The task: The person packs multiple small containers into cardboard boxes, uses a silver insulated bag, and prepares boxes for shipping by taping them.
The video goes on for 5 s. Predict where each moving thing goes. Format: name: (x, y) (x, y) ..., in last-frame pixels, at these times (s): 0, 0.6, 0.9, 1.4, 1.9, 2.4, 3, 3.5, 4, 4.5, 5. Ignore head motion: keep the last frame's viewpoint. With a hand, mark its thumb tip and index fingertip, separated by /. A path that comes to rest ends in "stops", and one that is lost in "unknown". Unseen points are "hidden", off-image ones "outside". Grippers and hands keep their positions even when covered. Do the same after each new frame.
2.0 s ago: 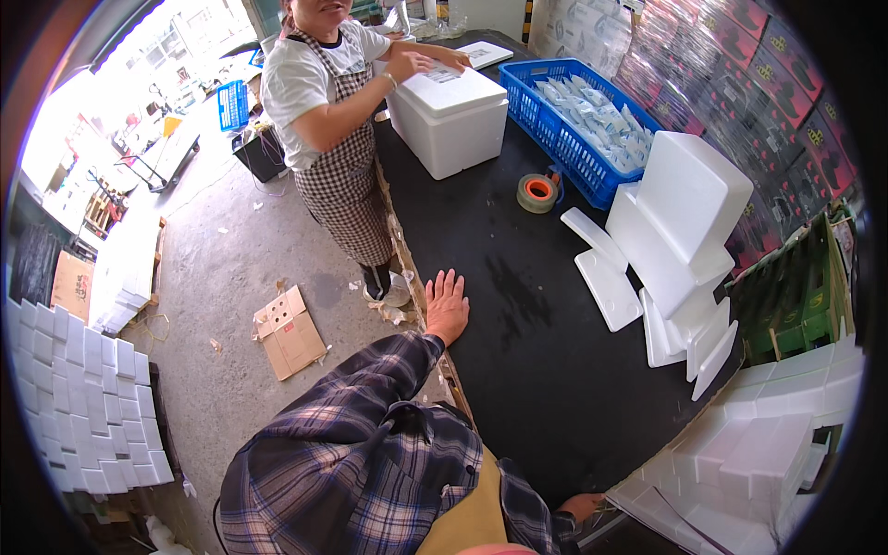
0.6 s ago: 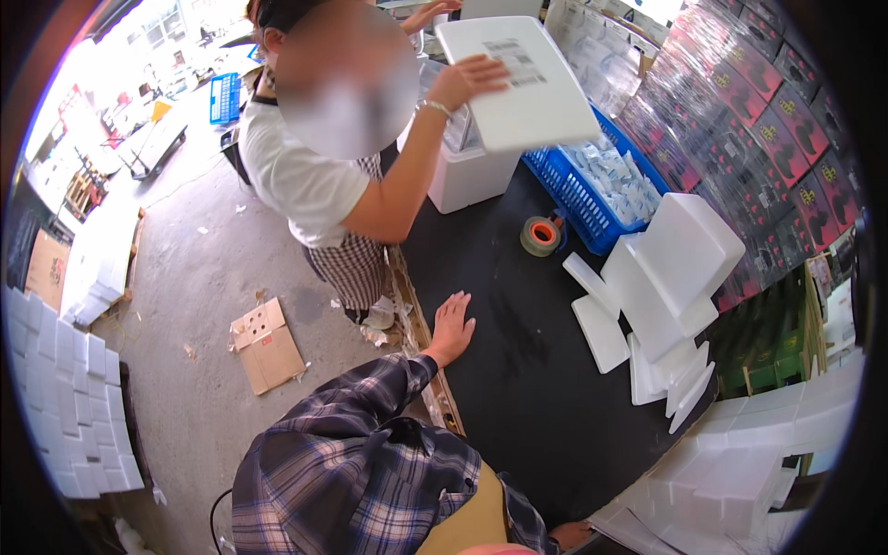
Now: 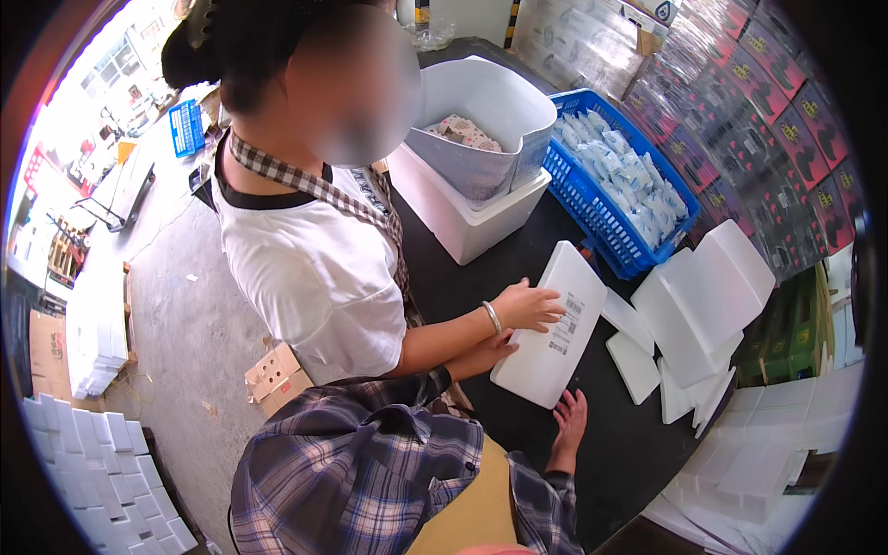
white foam lid with shipping label: (551, 326) (575, 343) (581, 352) (580, 351) (576, 353) (574, 355) (571, 358) stops
left hand: (527, 343)/(533, 332) (509, 318)/(514, 308) (489, 244)/(494, 228) (486, 232)/(487, 208) (487, 231)/(490, 196) (485, 228)/(487, 195) (490, 225)/(494, 196) (489, 142)/(489, 128) (458, 179)/(465, 164) (440, 139)/(443, 135) (409, 144)/(411, 143)
right hand: (581, 404)/(578, 393) (591, 387)/(590, 381) (592, 395)/(589, 392) stops

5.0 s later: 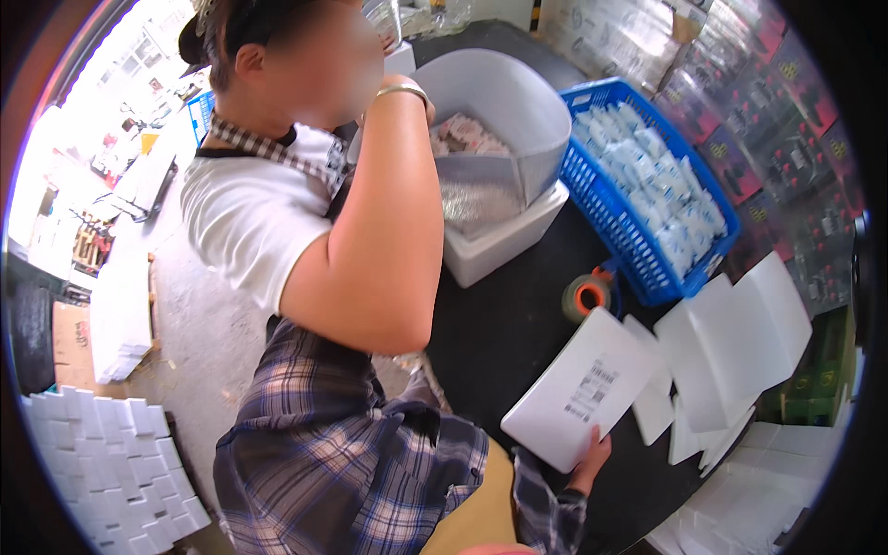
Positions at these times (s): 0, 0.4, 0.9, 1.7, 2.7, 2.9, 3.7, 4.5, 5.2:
white foam lid with shipping label: (580, 388) (596, 371) (596, 371) (596, 371) (602, 340) (682, 331) (573, 198) (524, 17) hidden
silver insulated bag: (486, 143) (486, 143) (457, 144) (463, 142) (466, 132) stops
left hand: (408, 147)/(410, 145) (417, 129)/(419, 128) (406, 151)/(404, 151) (395, 127)/(393, 127) (416, 316)/(430, 305) (446, 365)/(455, 363) (445, 376)/(440, 376) (442, 363)/(441, 363) (441, 267)/(445, 264)
right hand: (599, 428)/(597, 425) (530, 238)/(543, 206) (455, 243)/(463, 230) (472, 232)/(473, 219) (628, 388)/(622, 377) (669, 330)/(632, 310) (558, 240)/(511, 228) (561, 28)/(561, 36) (543, 364)/(536, 363)

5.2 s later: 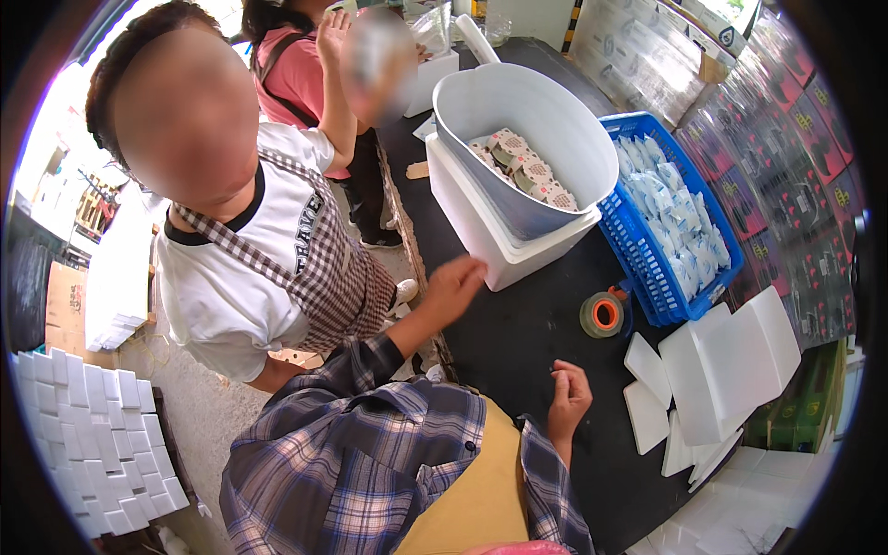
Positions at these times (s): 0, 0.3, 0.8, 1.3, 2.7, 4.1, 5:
white foam box: (502, 222) (502, 222) (486, 259) (499, 309) (522, 295) stops
silver insulated bag: (524, 150) (524, 150) (509, 185) (532, 262) (542, 269) (541, 302) (548, 291)
left hand: (480, 273)/(482, 271) (422, 147)/(425, 144) (422, 162)/(430, 160) (457, 207)/(468, 189) (536, 302)/(545, 261) (483, 340)/(503, 307) (396, 472)/(407, 456)
right hand: (563, 372)/(557, 371) (608, 277)/(614, 262) (598, 254)/(602, 244) (573, 376)/(592, 350) (665, 252)/(657, 242) (503, 346)/(508, 314) (517, 537)/(520, 530)

